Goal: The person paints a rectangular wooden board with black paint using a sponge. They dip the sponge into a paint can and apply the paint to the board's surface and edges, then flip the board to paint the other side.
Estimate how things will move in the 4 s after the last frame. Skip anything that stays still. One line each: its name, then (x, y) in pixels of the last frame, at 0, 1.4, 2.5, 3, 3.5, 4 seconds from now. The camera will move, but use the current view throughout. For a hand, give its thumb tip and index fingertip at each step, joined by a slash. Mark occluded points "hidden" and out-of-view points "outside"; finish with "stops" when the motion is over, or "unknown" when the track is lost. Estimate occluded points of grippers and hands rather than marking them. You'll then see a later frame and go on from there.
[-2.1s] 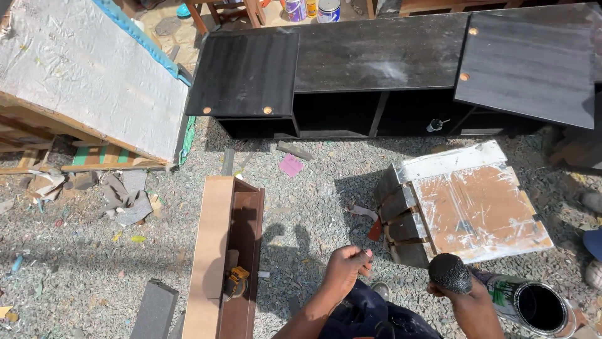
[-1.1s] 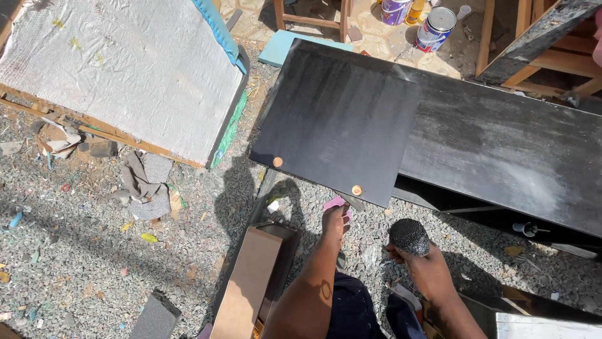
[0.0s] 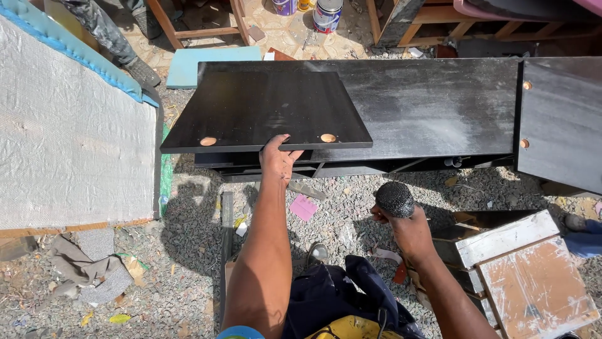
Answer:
black paint-soaked sponge: (395, 200) outside outside outside outside outside
black and tan wooden board: (268, 106) outside outside outside outside (599, 321)
left hand: (287, 135)/(283, 134) outside outside outside outside outside
right hand: (380, 206)/(370, 209) outside outside outside outside outside

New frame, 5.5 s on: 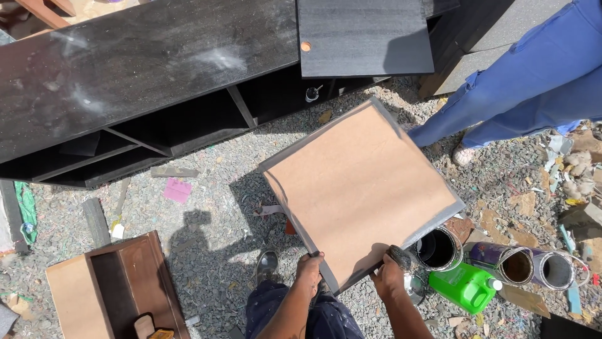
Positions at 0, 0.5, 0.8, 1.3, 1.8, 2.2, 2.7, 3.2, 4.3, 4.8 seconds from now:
black paint-soaked sponge: (400, 258) (383, 255) (360, 255) (328, 261) (257, 269) (134, 317) (49, 336) (121, 316) (126, 329) (137, 326)
left hand: (323, 254)/(322, 255) (318, 260)/(318, 262) (320, 272)/(317, 264) (292, 276)/(290, 275) (246, 291)/(247, 290) (163, 305)/(166, 302) (91, 327)/(94, 319) (133, 318)/(132, 317) (146, 323)/(148, 318) (145, 331)/(157, 323)
right hand: (386, 258)/(382, 258) (372, 261)/(365, 259) (347, 266)/(350, 266) (318, 274)/(326, 278) (250, 283)/(255, 299) (156, 328)/(119, 284) outside/(42, 336) (122, 337)/outside outside/(121, 328) outside/(145, 334)

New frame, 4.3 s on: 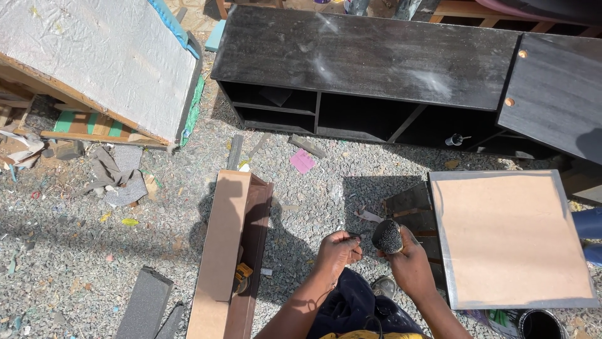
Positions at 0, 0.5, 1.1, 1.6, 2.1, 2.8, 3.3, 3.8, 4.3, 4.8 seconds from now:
black paint-soaked sponge: (388, 236) (414, 238) (522, 313) outside outside outside outside outside outside outside
left hand: (357, 244)/(359, 241) (367, 248)/(364, 248) (423, 297)/(430, 290) outside outside outside outside outside outside outside
right hand: (382, 248)/(378, 235) (419, 252)/(417, 246) (558, 335)/(543, 316) outside outside outside outside outside outside outside

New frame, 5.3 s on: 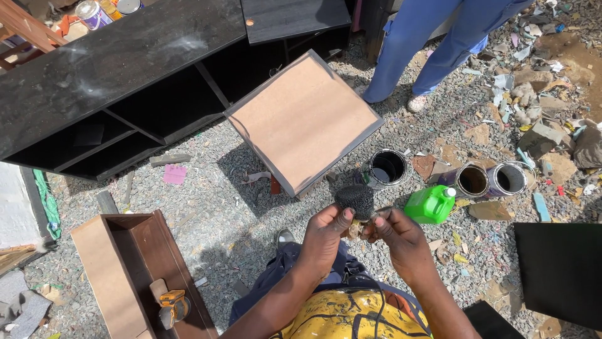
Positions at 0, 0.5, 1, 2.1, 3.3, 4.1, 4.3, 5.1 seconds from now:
black paint-soaked sponge: (355, 202) (353, 169) (375, 145) (407, 143) hidden (380, 172) (379, 173) (380, 164)
left hand: (350, 210)/(349, 224) (343, 174)/(348, 186) (342, 141)/(344, 147) (385, 123)/(380, 123) (367, 173)/(363, 175) (365, 177)/(362, 180) (365, 180)/(362, 182) (363, 146)/(363, 157)
right hand: (376, 221)/(370, 225) (363, 172)/(349, 169) (385, 144)/(386, 143) (415, 144)/(415, 141) (389, 180)/(386, 182) (388, 171)/(382, 170) (387, 168)/(384, 172) (387, 162)/(383, 159)

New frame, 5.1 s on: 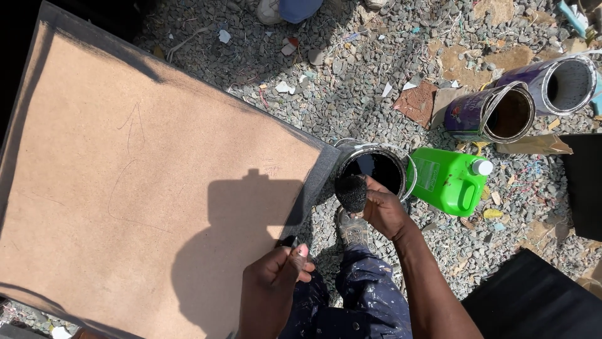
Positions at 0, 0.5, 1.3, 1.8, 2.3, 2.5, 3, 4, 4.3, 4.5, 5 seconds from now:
black paint-soaked sponge: (351, 193) (334, 194) (297, 239) (253, 311) outside outside (318, 197) (329, 173) (318, 204) (278, 270) outside
left hand: (301, 249)/(311, 270) (249, 230)/(226, 276) (256, 252)/(236, 279) (260, 262)/(239, 290) (260, 258)/(251, 254) (259, 256)/(252, 251) (261, 254)/(249, 255) (263, 254)/(240, 283) (260, 253)/(241, 280) (256, 252)/(240, 277) (255, 264)/(246, 265)
right hand: (364, 195)/(353, 172) (341, 204)/(348, 188) (302, 238)/(306, 231) (261, 308)/(262, 305) outside outside (327, 194)/(334, 205) (335, 180)/(340, 168) (326, 208)/(320, 197) (282, 275)/(270, 259) outside

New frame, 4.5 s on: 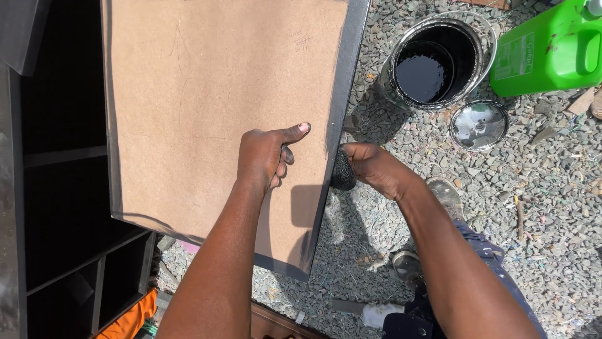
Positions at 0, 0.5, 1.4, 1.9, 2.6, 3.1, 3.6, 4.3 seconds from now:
black paint-soaked sponge: (342, 169) (317, 310) (328, 149) outside (383, 93) (380, 178) (363, 174) (351, 191)
left hand: (305, 123)/(294, 150) (306, 135)/(302, 148) (284, 118)/(290, 151) (285, 107)/(290, 158) (290, 109)/(288, 163) (259, 103)/(275, 163) (260, 105)/(276, 159) (261, 104)/(277, 158)
right hand: (348, 173)/(331, 160) (314, 307)/(303, 304) (336, 151)/(329, 146) outside (331, 313)/(322, 317) (392, 171)/(387, 168) (356, 159)/(385, 123) (352, 178)/(342, 173)

